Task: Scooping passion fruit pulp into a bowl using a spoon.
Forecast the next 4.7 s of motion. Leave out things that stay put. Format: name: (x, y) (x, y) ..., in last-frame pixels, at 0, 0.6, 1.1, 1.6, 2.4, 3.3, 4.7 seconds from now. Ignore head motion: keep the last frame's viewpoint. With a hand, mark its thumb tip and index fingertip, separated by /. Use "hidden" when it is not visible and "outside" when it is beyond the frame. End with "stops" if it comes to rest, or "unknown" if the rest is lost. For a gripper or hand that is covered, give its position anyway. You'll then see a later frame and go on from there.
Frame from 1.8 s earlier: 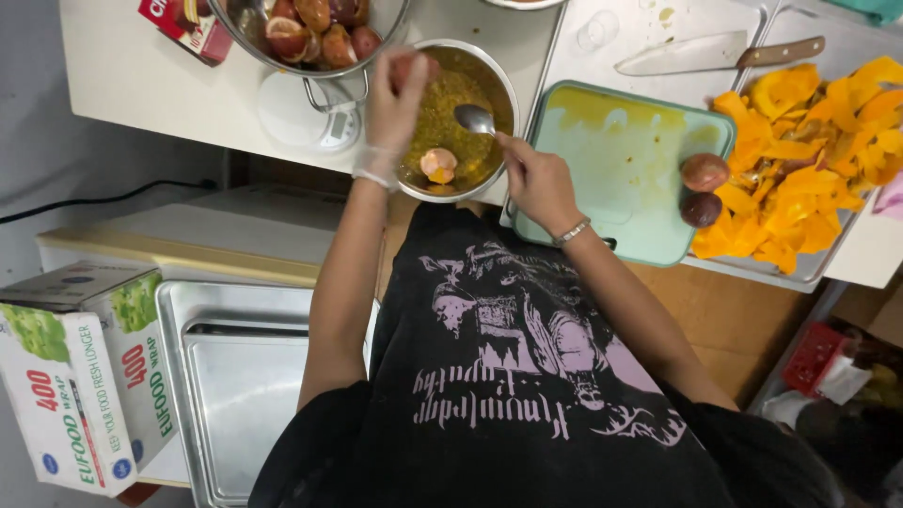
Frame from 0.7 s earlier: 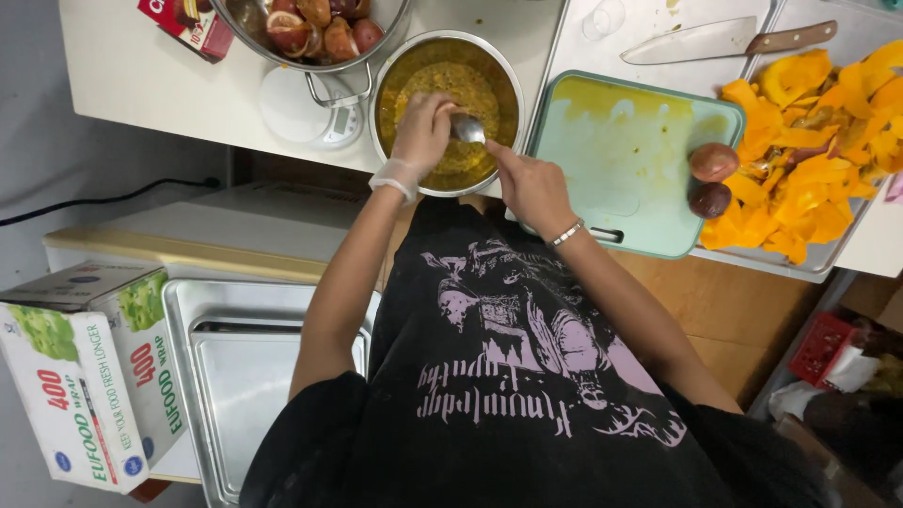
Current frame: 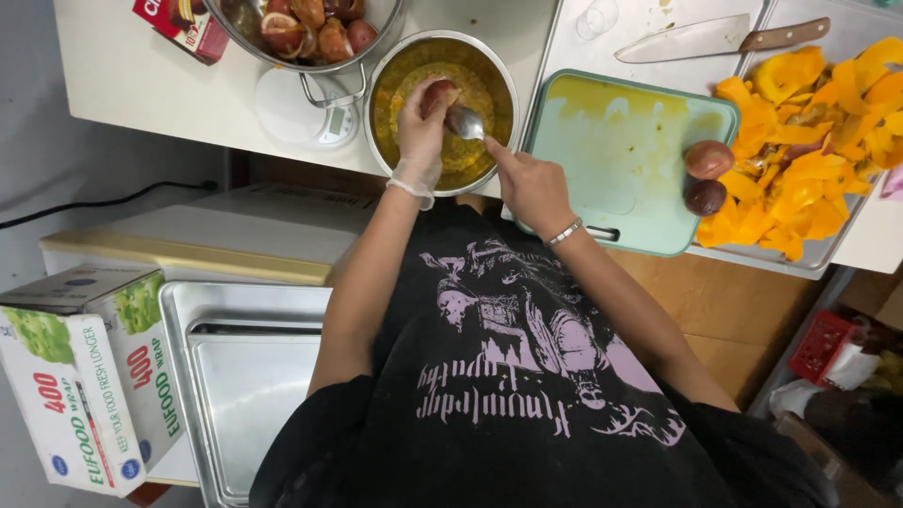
metal spoon: (477, 131) (500, 133) (505, 169) (509, 156) (523, 126) (472, 110) (465, 129)
reddish passion fruit half: (439, 97) (420, 99) hidden hidden hidden hidden hidden
reddish-brown passion fruit: (708, 159) (708, 159) (708, 159) (720, 146) (464, 122) (451, 117) (451, 124)
left hand: (447, 94)/(445, 78) (424, 100)/(424, 88) (517, 44)/outside (706, 172)/(737, 136) (465, 127)/(465, 96) (427, 84)/(454, 87) (433, 82)/(449, 87)
right hand: (500, 163)/(486, 140) (521, 166)/(510, 145) (524, 199)/(514, 175) (527, 196)/(527, 174) (552, 156)/(541, 140) (496, 142)/(485, 121) (488, 154)/(474, 135)

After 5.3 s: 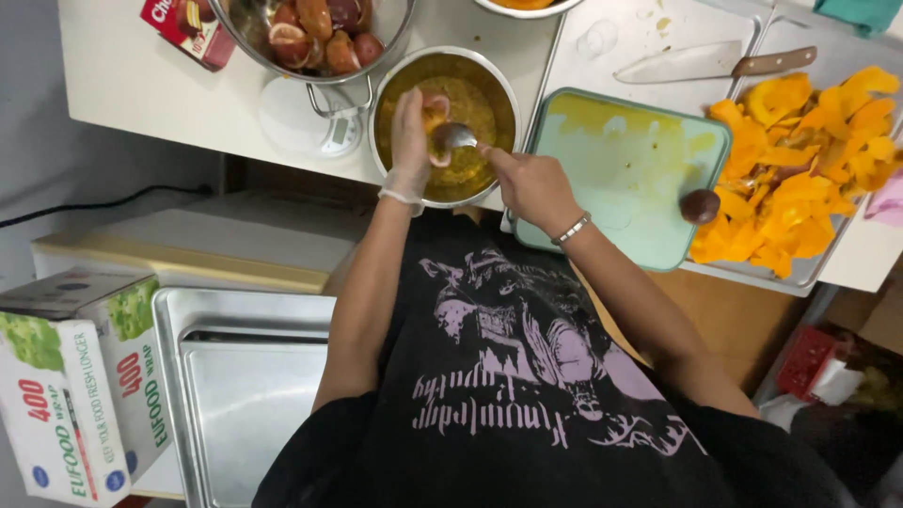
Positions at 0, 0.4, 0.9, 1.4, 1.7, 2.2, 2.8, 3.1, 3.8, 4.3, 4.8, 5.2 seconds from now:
metal spoon: (468, 140) (461, 134) (465, 142) (459, 154) (466, 143) (460, 159) (463, 149) (455, 166) (459, 165) (464, 161) (472, 154) (465, 161)
reddish-brown passion fruit: (436, 128) (438, 127) (443, 120) (441, 116) (447, 105) (447, 125) (444, 132) (441, 131) (434, 125) (427, 126) (413, 134) (417, 133)
left hand: (417, 91)/(438, 98) (425, 94)/(435, 90) (419, 89)/(430, 82) (438, 86)/(444, 78) (442, 80)/(449, 75) (444, 87)/(451, 92) (440, 93)/(445, 97) (443, 93)/(444, 102) (438, 92)/(438, 100) (413, 83)/(429, 94) (393, 88)/(427, 96) (394, 90)/(427, 101)
right hand: (495, 163)/(483, 148) (487, 162)/(478, 145) (486, 168)/(476, 156) (486, 172)/(475, 162) (488, 171)/(475, 156) (493, 185)/(476, 169) (500, 187)/(476, 160) (488, 196)/(467, 175) (489, 196)/(474, 175) (493, 196)/(476, 172) (507, 187)/(485, 162) (496, 191)/(478, 170)

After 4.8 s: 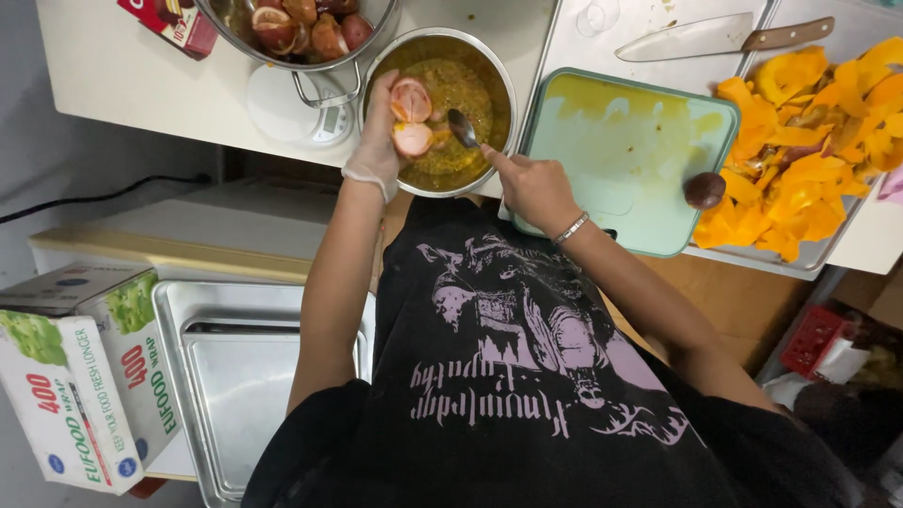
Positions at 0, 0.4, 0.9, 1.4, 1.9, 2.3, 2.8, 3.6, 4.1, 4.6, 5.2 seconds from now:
metal spoon: (471, 138) (464, 146) (490, 130) (512, 143) (633, 171) (887, 257) (876, 325) (848, 296) (835, 265) (835, 242) (845, 213)
steel bowl of passion fruit pulp: (437, 113) (437, 113) (437, 113) (444, 121) (568, 201) (812, 234) (825, 280) (785, 262) (762, 243) (752, 221) (751, 193)
reddish-brown passion fruit: (411, 119) (415, 117) (414, 121) outside hidden hidden hidden hidden hidden hidden hidden
metal tray of mango peels: (804, 138) (804, 138) (804, 138) (804, 138) (804, 138) (804, 138) (705, 113) (719, 79) (716, 68) (712, 57) (703, 57)
left hand: (388, 70)/(424, 79) (389, 72)/(425, 84) (396, 65)/(420, 74) outside (392, 124)/(383, 106) (611, 156)/(612, 154) (708, 230)/(711, 229) (739, 189)/(748, 177) (755, 167)/(764, 154) (773, 132)/(790, 122) (765, 97)/(785, 87)
right hand: (507, 173)/(485, 147) (496, 177)/(477, 155) (514, 157)/(503, 140) (494, 156)/(499, 148) (631, 215)/(623, 198) (837, 291)/(820, 296) (829, 333)/(817, 335) (810, 309)/(801, 311) (803, 284)/(794, 285) (798, 262)/(790, 265) (804, 234)/(797, 231)

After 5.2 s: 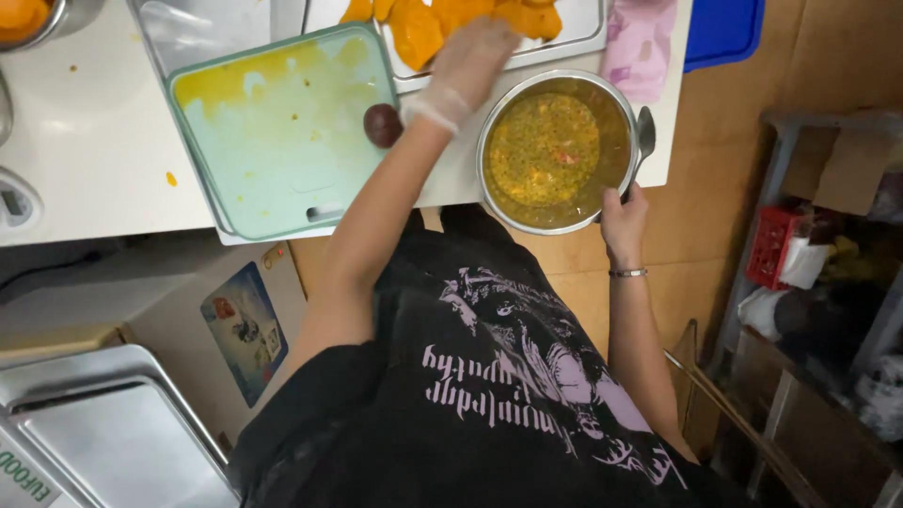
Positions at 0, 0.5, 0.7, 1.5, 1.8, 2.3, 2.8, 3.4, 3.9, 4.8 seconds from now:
metal spoon: (641, 152) (664, 144) (478, 148) (470, 172) (484, 168) (498, 159) (495, 159) (497, 169) (489, 170) (484, 183)
steel bowl of passion fruit pulp: (557, 152) (488, 145) stops
dark purple passion fruit: (382, 124) (361, 129) (337, 131) (367, 149) (430, 157) (444, 155) (458, 156) (455, 152) (452, 153) (451, 172)
metal tray of mango peels: (473, 23) (390, 43) stops
left hand: (492, 59)/(504, 43) (401, 122)/(383, 105) (383, 117)/(395, 104) (459, 108)/(478, 120) (476, 105)/(495, 114) (472, 102)/(489, 112) (479, 100)/(497, 110) (477, 100)/(490, 114) (481, 98)/(493, 110) (497, 119)/(499, 137)
right hand: (608, 185)/(604, 182) (636, 177)/(643, 159) (513, 186)/(512, 160) (480, 212)/(477, 191) (497, 202)/(493, 180) (510, 192)/(508, 172) (511, 193)/(506, 175) (514, 198)/(508, 177) (507, 207)/(500, 188) (515, 221)/(492, 195)

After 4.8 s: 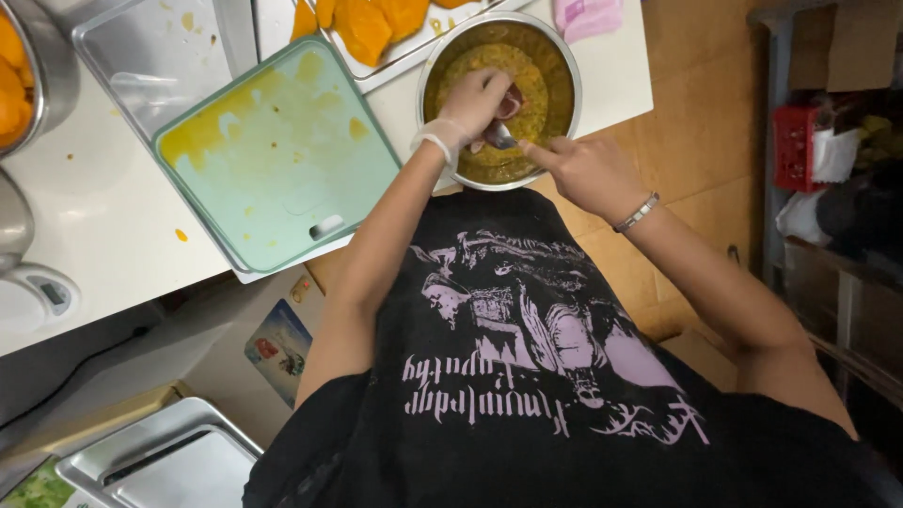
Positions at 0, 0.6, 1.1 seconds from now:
dark purple passion fruit: (501, 110) (493, 101) (479, 89)
left hand: (504, 70)/(509, 90) (491, 64)/(497, 80) (473, 51)/(482, 65)

